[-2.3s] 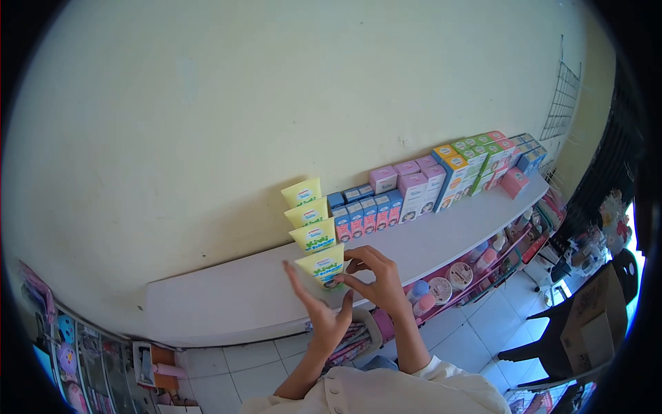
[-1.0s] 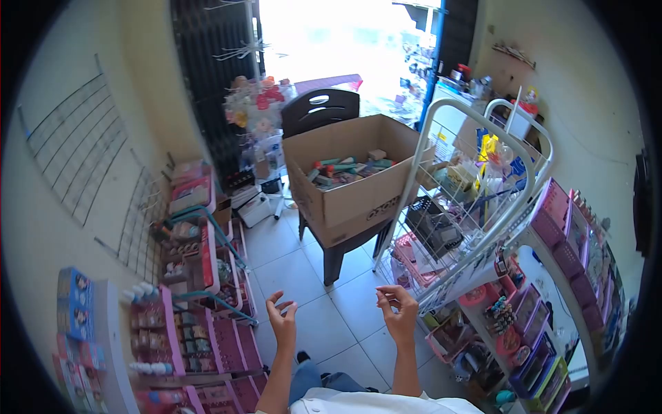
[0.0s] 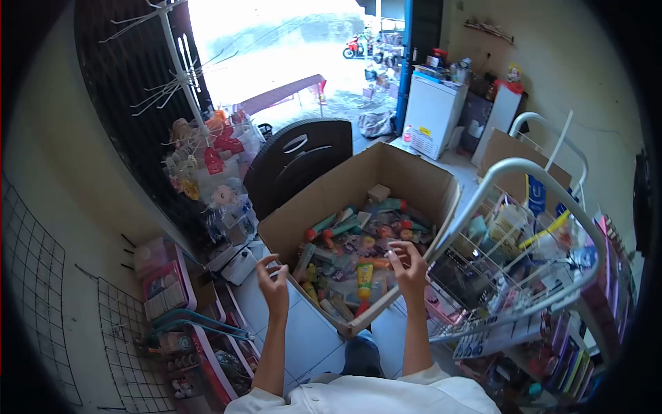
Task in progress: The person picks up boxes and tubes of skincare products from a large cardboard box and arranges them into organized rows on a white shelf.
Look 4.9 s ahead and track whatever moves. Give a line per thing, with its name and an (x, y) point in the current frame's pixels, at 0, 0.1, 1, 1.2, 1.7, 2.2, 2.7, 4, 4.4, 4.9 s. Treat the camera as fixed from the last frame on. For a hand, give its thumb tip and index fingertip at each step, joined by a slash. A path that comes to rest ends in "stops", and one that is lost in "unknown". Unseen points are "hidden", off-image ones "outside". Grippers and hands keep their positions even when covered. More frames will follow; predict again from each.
teal watermelon tube with red cap: (322, 225) (322, 225) (324, 229) (317, 219) (256, 296) hidden hidden hidden hidden hidden
teal watermelon tube with red cap: (342, 228) (342, 228) (343, 221) (340, 221) (279, 247) hidden hidden hidden hidden hidden
left hand: (281, 267)/(273, 256) (303, 242)/(300, 233) (319, 240)/(315, 237) (317, 233)/(310, 231) (277, 303)/(267, 300) unknown
right hand: (394, 250)/(392, 244) (365, 226)/(366, 223) (333, 234)/(337, 240) (332, 219)/(332, 228) (279, 249)/(274, 251) unknown

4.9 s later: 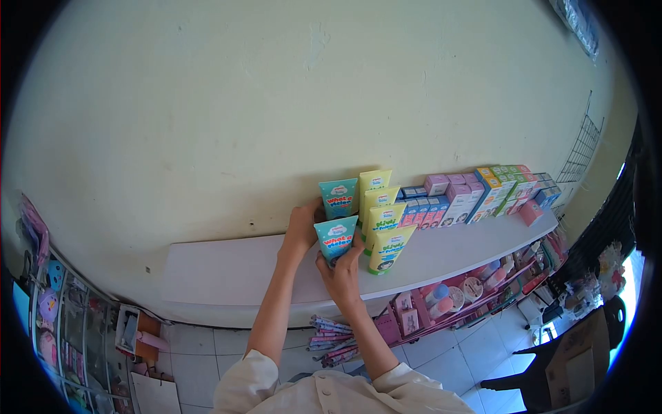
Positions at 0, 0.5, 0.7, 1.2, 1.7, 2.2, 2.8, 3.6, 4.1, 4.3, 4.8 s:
teal watermelon tube with red cap: (336, 239) (332, 225) (336, 227) (342, 218) (345, 219) (380, 215) hidden hidden hidden hidden hidden
left hand: (335, 220)/(332, 204) (330, 217)/(325, 206) (330, 220)/(325, 208) (316, 237)/(314, 221) (328, 241)/(316, 226) (393, 313)/(388, 283) (546, 343)/(543, 339) (589, 325)/(589, 320) (603, 319)/(605, 316) (605, 325)/(607, 324) (596, 329)/(597, 329)
right hand: (321, 255)/(352, 233) (322, 251)/(348, 234) (323, 249)/(350, 236) (326, 239)/(354, 228) (324, 253)/(360, 230) (373, 372)/(362, 342) (536, 366)/(534, 369) (588, 343)/(586, 346) unknown

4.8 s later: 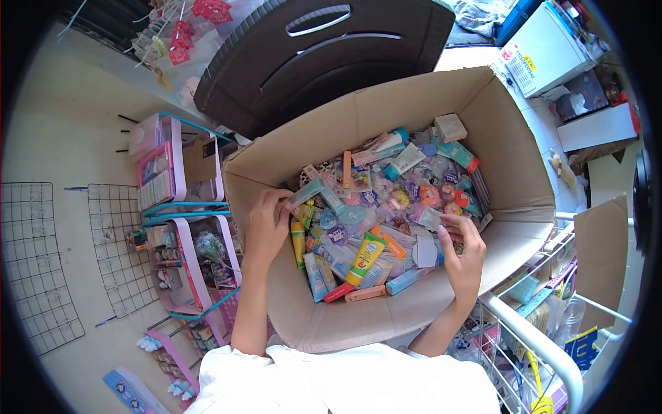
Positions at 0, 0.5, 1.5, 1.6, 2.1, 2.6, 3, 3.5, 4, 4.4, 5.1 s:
teal watermelon tube with red cap: (458, 155) (458, 155) (458, 155) (458, 155) (458, 155) (458, 155) (456, 155) (443, 155) (311, 203) (285, 190) (209, 334)
teal watermelon tube with red cap: (468, 203) (468, 203) (468, 203) (468, 203) (468, 203) (468, 203) (468, 203) (468, 203) (468, 203) (456, 219) (318, 354)
left hand: (285, 206)/(287, 195) (280, 206)/(287, 197) (276, 208)/(278, 191) (277, 209)/(278, 192) (283, 210)/(283, 194) (289, 211)/(288, 195) (282, 214)/(277, 201) (288, 212)/(283, 202) (302, 191)/(335, 197) (277, 198)/(297, 196) (212, 362)/(218, 333)
right hand: (444, 229)/(446, 218) (475, 213)/(474, 205) (470, 217)/(470, 211) (471, 219)/(471, 211) (443, 238)/(450, 226) (478, 180)/(487, 172) (462, 182)/(471, 158) (441, 170)/(448, 166) (333, 248)/(326, 218) (453, 191)/(461, 181) (319, 333)/(326, 291)

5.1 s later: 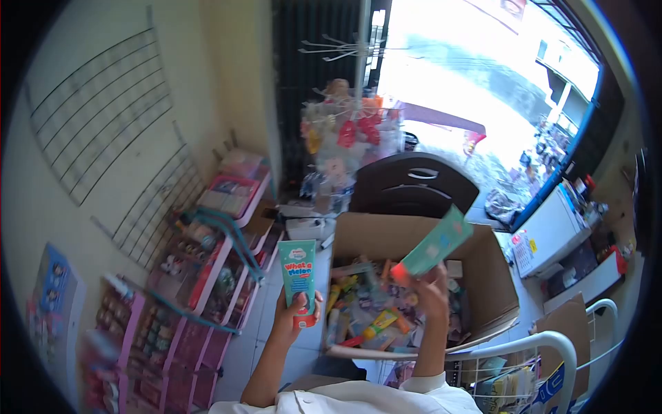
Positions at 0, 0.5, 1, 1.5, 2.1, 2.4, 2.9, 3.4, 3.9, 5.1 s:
teal watermelon tube with red cap: (299, 280) outside hidden hidden hidden hidden hidden hidden hidden hidden
teal watermelon tube with red cap: (431, 246) outside hidden hidden hidden hidden hidden hidden hidden hidden
left hand: (300, 292)/(307, 283) outside unknown
right hand: (408, 275)/(418, 254) outside unknown

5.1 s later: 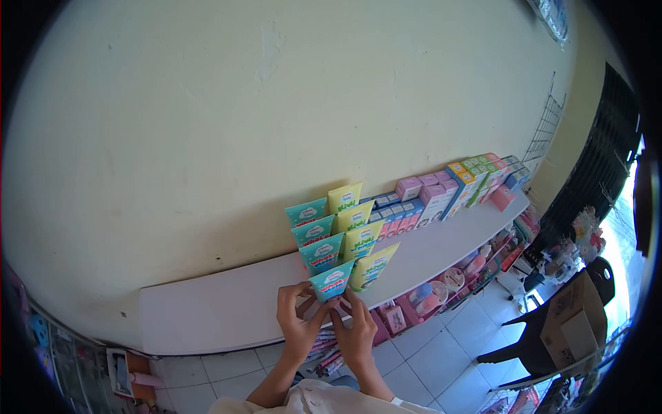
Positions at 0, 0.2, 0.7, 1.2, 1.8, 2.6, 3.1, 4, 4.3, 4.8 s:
teal watermelon tube with red cap: (332, 284) (330, 282) (335, 294) (335, 307) (322, 302) (322, 282) (324, 277) (326, 297) (331, 292) (325, 284)
left hand: (332, 303)/(312, 286) (332, 301)/(309, 289) (369, 340)/(334, 345) (313, 310)/(290, 312) (332, 308)/(285, 297) (331, 296)/(309, 286) (331, 296)/(311, 283) (317, 302)/(310, 295) (317, 297)/(310, 292) (319, 293)/(309, 288)
right hand: (334, 310)/(348, 287) (332, 309)/(347, 286) (378, 332)/(388, 310) (347, 327)/(351, 302) (344, 311)/(340, 289) (348, 316)/(349, 291) (349, 317)/(347, 294) (352, 315)/(352, 288) (350, 303)/(355, 276) (350, 313)/(351, 283)

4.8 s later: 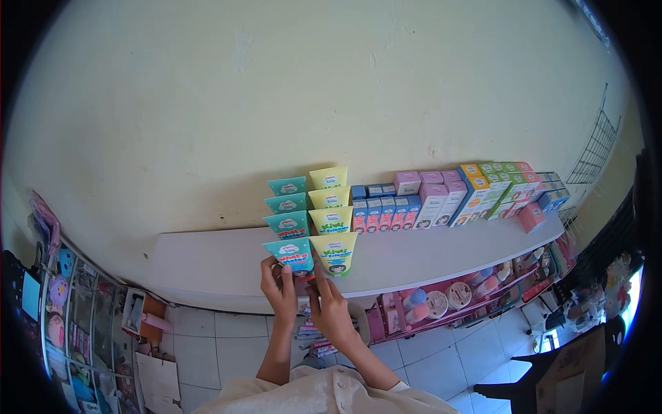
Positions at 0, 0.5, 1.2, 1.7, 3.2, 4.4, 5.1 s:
left hand: (283, 264)/(280, 258) (284, 268)/(275, 258) (301, 270)/(281, 258) (300, 272)/(281, 260) (514, 372)/(522, 363) (605, 341)/(607, 335) (578, 377)/(572, 384)
right hand: (314, 293)/(319, 264) (314, 296)/(320, 274) (329, 273)/(356, 249) (330, 274)/(359, 251) outside unknown

